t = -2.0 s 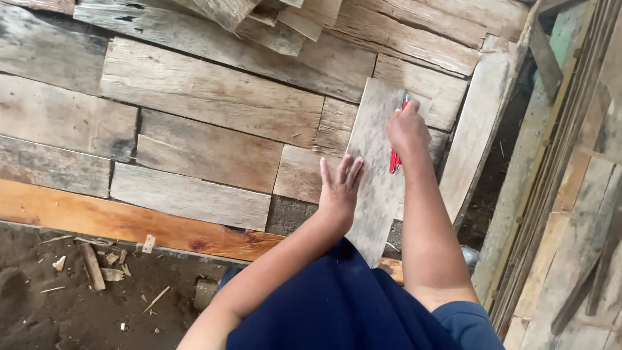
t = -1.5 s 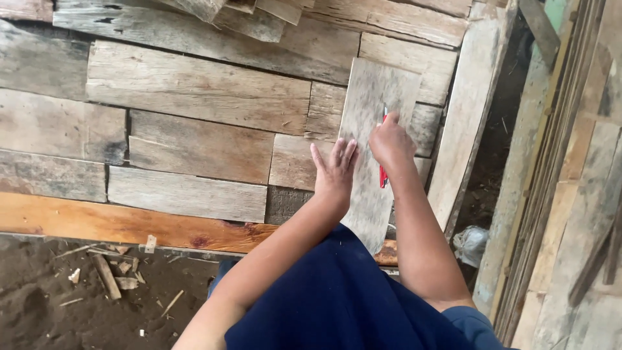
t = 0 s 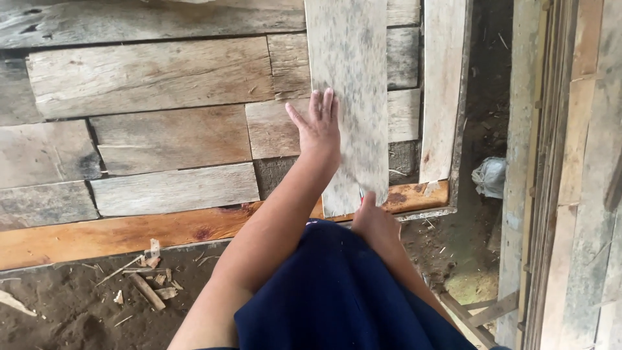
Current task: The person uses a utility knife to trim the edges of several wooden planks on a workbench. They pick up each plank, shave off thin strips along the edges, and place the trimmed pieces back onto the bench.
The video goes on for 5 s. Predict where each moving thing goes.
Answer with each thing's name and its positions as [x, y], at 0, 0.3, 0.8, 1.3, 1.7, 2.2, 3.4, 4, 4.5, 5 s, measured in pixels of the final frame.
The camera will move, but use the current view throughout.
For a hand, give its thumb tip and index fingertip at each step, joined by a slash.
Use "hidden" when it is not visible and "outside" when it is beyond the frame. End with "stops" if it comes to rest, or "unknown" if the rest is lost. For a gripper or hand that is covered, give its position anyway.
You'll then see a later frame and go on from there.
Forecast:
red utility knife: [363, 206] [380, 223] [411, 198] [406, 191] [456, 138] [369, 181] [421, 172] [457, 198] [430, 179] [427, 173]
gray speckled thin plank: [350, 102] [351, 114] [368, 119] [337, 98] [150, 141] [257, 143] [349, 175] [353, 169] stops
narrow pale gray wood strip: hidden hidden hidden hidden [446, 34] [476, 33] stops
left hand: [313, 151]/[335, 100] [324, 157]/[337, 105] [350, 161]/[298, 112] [336, 163]/[334, 145] [233, 179]/[227, 175] [360, 181]/[351, 170] [316, 202]/[301, 191] [409, 174]/[409, 143] [409, 177]/[416, 146] [412, 180]/[415, 146]
right hand: [360, 209]/[365, 208] [376, 222]/[392, 204] [386, 188]/[399, 184] [377, 189]/[386, 185] [433, 144]/[441, 141] [365, 201]/[356, 147] [410, 187]/[409, 146] [450, 181]/[449, 179] [429, 166]/[428, 164] [425, 162]/[426, 163]

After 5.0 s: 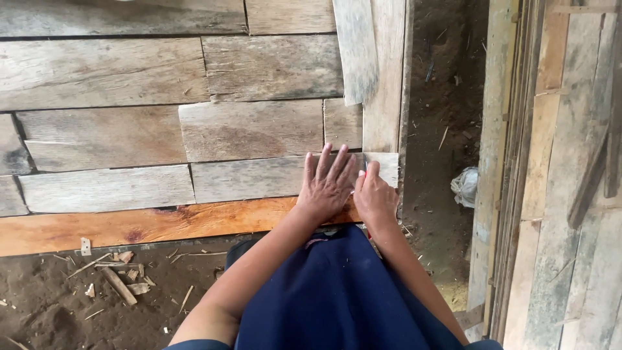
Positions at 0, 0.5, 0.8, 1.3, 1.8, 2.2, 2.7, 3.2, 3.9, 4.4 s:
red utility knife: [364, 185] [369, 213] [368, 209] [367, 204] [373, 215] [386, 203] [402, 188] [366, 193] [370, 101] [381, 66]
gray speckled thin plank: [290, 177] [290, 178] [289, 177] [289, 178] [288, 178] [288, 179] [287, 179] [275, 179] [271, 185] [274, 190]
narrow pale gray wood strip: [356, 47] [356, 47] [356, 47] [356, 47] [356, 47] [356, 47] [356, 47] [356, 47] outside outside
small pale wood offcut: hidden hidden hidden hidden hidden [380, 173] [377, 173] [353, 182] hidden hidden
left hand: [353, 191]/[355, 158] [353, 190]/[354, 158] [354, 189]/[353, 157] [351, 190]/[352, 157] [350, 186]/[353, 156] [351, 194]/[352, 158] [350, 190]/[353, 158] [348, 190]/[350, 159] [325, 196]/[329, 162] [274, 198]/[269, 167]
right hand: [362, 174]/[366, 175] [360, 183]/[365, 183] [361, 205]/[366, 207] [359, 175]/[366, 175] [360, 172]/[365, 172] [361, 207]/[365, 207] [393, 185]/[401, 177] [358, 192]/[362, 182] [346, 105]/[378, 84] [353, 79]/[396, 63]

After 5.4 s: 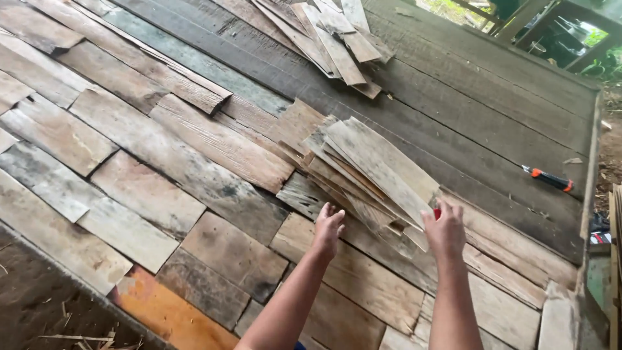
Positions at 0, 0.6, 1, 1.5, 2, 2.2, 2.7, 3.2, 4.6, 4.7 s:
red utility knife: [437, 214] [400, 203] [413, 196] [412, 203] [461, 174] [457, 164] [448, 166] stops
narrow pale gray wood strip: [381, 170] [372, 160] [379, 153] [390, 154] [441, 129] [453, 129] stops
stack of thin wood slats: [360, 180] [353, 174] [355, 160] [366, 159] [414, 129] [428, 142] stops
left hand: [344, 211]/[327, 205] [343, 197]/[329, 195] [363, 172]/[342, 175] [371, 162]/[359, 168] [416, 150]/[388, 151] [418, 164]/[405, 160] [382, 227]/[392, 229] outside outside outside
right hand: [423, 215]/[437, 203] [372, 200]/[396, 184] [387, 188]/[407, 178] [396, 201]/[408, 179] [443, 163]/[445, 151] [431, 148]/[441, 138] [440, 239]/[440, 235] outside outside outside

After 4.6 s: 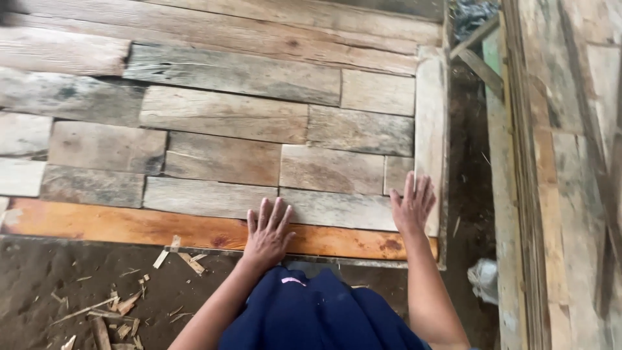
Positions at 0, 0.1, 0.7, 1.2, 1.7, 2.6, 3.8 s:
small piece of tape: [176, 243] [176, 243] [176, 243] [176, 243] [175, 248] [137, 275] outside
small piece of tape: [12, 217] [12, 217] [12, 217] [12, 217] [12, 217] [12, 217] outside
left hand: [296, 234]/[291, 208] [296, 234]/[291, 208] [220, 236]/[209, 229] [168, 242]/[159, 230] [166, 245]/[165, 230] [159, 286]/[164, 280] outside
right hand: [392, 192]/[411, 173] [392, 192]/[411, 173] [301, 239]/[298, 227] [254, 235]/[248, 227] [186, 241]/[191, 236] [148, 272]/[147, 269] outside

